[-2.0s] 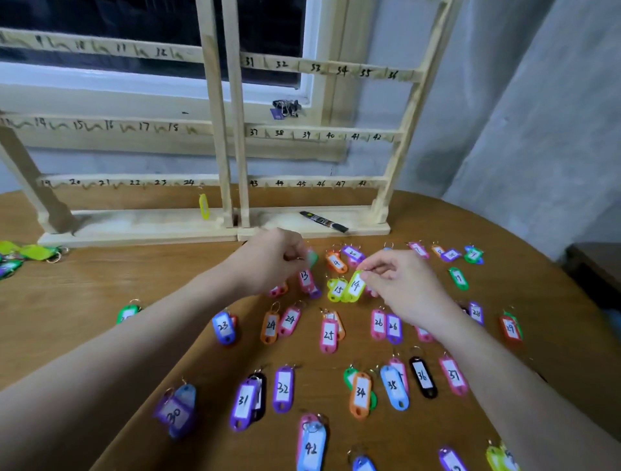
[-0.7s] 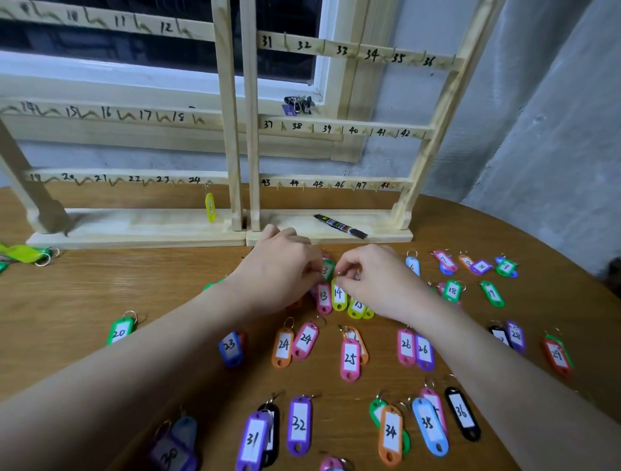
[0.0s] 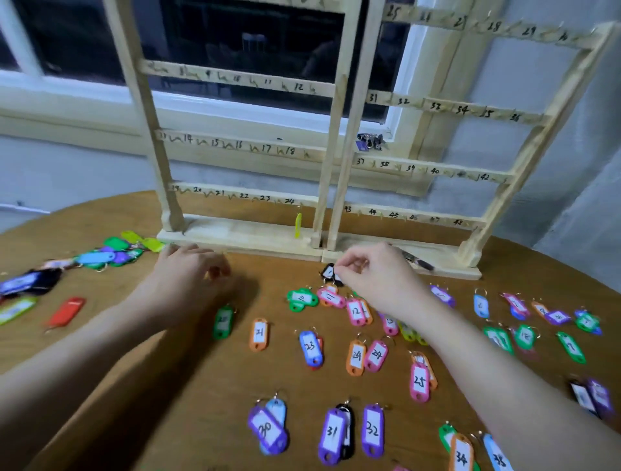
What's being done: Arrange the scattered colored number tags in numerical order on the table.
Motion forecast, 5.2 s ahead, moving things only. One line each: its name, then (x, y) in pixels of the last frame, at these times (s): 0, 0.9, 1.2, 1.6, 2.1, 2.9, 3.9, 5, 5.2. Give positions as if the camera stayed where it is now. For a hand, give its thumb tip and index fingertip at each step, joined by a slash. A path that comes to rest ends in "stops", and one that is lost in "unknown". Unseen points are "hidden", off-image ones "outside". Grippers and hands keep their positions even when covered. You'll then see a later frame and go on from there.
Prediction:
red key tag numbered 37: (66, 313) (6, 310) (11, 315) (19, 322) (19, 308) (8, 303) (405, 470) outside outside
yellow key tag numbered 47: (152, 245) (146, 245) (138, 244) (143, 242) (144, 251) (152, 247) outside outside outside
left hand: (236, 278)/(227, 279) (51, 303)/(54, 303) (48, 293)/(52, 293) (26, 317)/(37, 313) (46, 306)/(21, 321) (12, 296)/(31, 304) (387, 419)/(397, 426) (498, 461)/(514, 469) (501, 470)/outside
right hand: (339, 270)/(337, 276) (142, 249)/(153, 246) (146, 242)/(152, 255) (156, 240)/(156, 256) (146, 247)/(158, 258) (168, 236)/(165, 253) outside outside outside

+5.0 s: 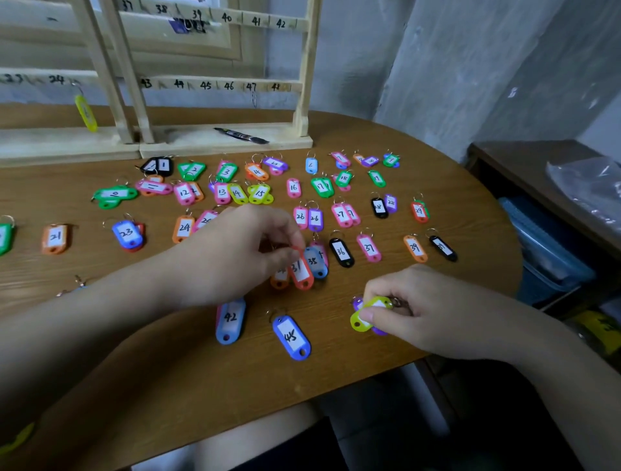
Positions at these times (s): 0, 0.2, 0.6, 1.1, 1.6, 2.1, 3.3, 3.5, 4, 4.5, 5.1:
red key tag numbered 37: (300, 270) (302, 275) (316, 264) (368, 238) (372, 252) stops
green key tag numbered 46: outside outside outside outside outside outside outside outside outside outside (7, 157)
left hand: (298, 254)/(306, 252) (301, 260)/(310, 257) (316, 250)/(325, 248) (363, 223)/(365, 222) (375, 221)/(388, 209) (126, 188)/(141, 175) outside outside outside outside outside
right hand: (361, 312)/(381, 327) (358, 307)/(376, 314) (361, 308)/(369, 291) (374, 297)/(386, 280) (389, 260)/(403, 262) (219, 200)/(230, 206) outside outside outside outside outside

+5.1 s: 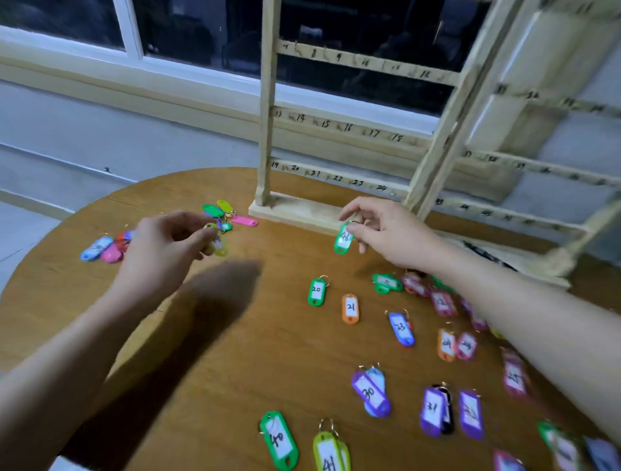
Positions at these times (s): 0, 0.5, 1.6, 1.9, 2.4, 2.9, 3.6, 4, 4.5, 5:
yellow key tag numbered 14: (214, 242) (422, 292) (511, 326) (502, 322) (501, 327) (501, 327) (501, 327) (501, 327) (501, 327) hidden
green key tag numbered 46: (344, 238) (513, 309) outside outside outside outside outside stops
left hand: (211, 230)/(217, 224) (425, 274)/(423, 279) (506, 314)/(514, 311) (502, 305)/(510, 305) (528, 314)/(535, 311) outside (536, 464)/(545, 465) (412, 381)/(413, 378) (155, 291)/(154, 284) (132, 240)/(119, 226)
right hand: (348, 227)/(340, 223) (517, 292)/(507, 293) outside outside outside outside outside (574, 433)/(569, 441) (296, 256)/(290, 257) (207, 235)/(216, 220)

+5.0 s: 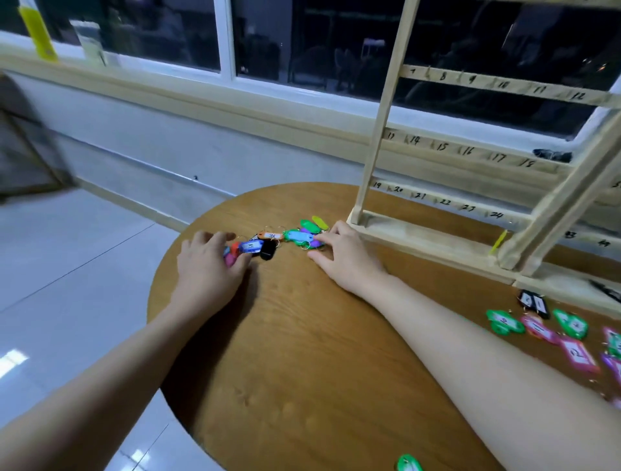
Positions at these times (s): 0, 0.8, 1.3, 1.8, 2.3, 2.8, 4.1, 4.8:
blue key tag numbered 38: (251, 246) (250, 238) (242, 236) (250, 241) (264, 239) (448, 319) (466, 383) outside
purple key tag numbered 21: (313, 242) (311, 241) (313, 235) (321, 253) (343, 246) (575, 333) (462, 348) (462, 348)
left hand: (244, 252)/(232, 237) (250, 236)/(241, 246) (235, 231)/(249, 238) (239, 233)/(247, 250) (254, 237)/(260, 244) (439, 308)/(432, 323) (463, 362)/(453, 362) (607, 433)/outside
right hand: (309, 251)/(313, 236) (307, 248)/(314, 234) (326, 236)/(316, 234) (333, 245)/(313, 248) (347, 244)/(341, 234) (572, 318)/(568, 310) (477, 322)/(475, 328) outside

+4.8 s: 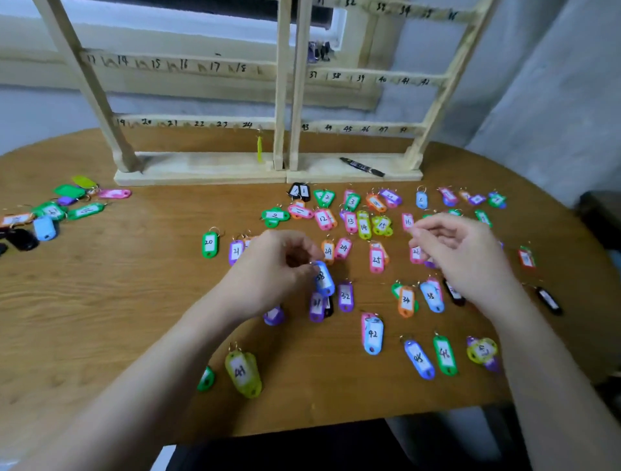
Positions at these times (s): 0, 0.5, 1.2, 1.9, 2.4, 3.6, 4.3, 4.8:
blue key tag numbered 38: (322, 279) (417, 287) (497, 287) (502, 292) stops
black key tag numbered 22: outside outside outside outside outside outside (118, 221) (197, 245)
green key tag numbered 16: (85, 211) (85, 211) (85, 211) (85, 211) (85, 211) (100, 211) (172, 209) (255, 228)
left hand: (312, 269)/(317, 267) (412, 275)/(418, 271) (494, 274)/(504, 272) (485, 259)/(490, 258) (186, 231)/(188, 229) (4, 248)/outside (99, 217)/(122, 216) (186, 243)/(187, 238)
right hand: (413, 232)/(410, 235) (519, 282)/(512, 283) (583, 308)/(579, 308) (573, 292)/(571, 295) (339, 220)/(336, 226) (93, 212)/(101, 212) (173, 205)/(163, 206) (257, 214)/(249, 225)

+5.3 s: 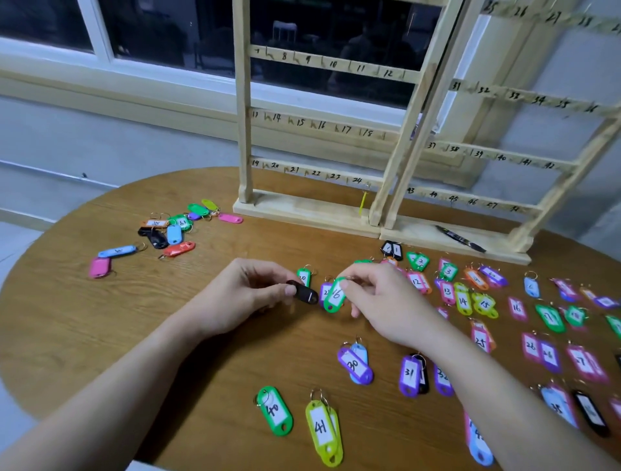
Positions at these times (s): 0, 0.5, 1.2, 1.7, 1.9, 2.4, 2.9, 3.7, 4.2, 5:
black key tag numbered 22: (303, 292) (301, 297) (311, 298) (364, 288) (370, 287) (363, 284) (361, 296) (357, 300) stops
green key tag numbered 16: (336, 295) (339, 298) (386, 304) (447, 312) (453, 307) (427, 293) (407, 283) (524, 321) (540, 303) (512, 300)
green key tag numbered 20: (304, 279) (304, 279) hidden hidden hidden (299, 292) (297, 287) (294, 279) stops
left hand: (295, 290)/(301, 290) (289, 296)/(297, 290) (300, 286)/(315, 282) (351, 274)/(359, 272) (356, 274)/(365, 273) (354, 272)/(359, 271) (359, 286)/(369, 283) (448, 281)/(455, 284) (460, 282)/(467, 287) (233, 260)/(237, 258)
right hand: (343, 278)/(334, 289) (345, 281)/(338, 293) (386, 290)/(382, 280) (441, 296)/(439, 298) (444, 292)/(444, 295) (421, 284)/(420, 285) (403, 275)/(401, 277) (507, 310)/(505, 315) (526, 287)/(520, 292) (308, 218)/(306, 222)

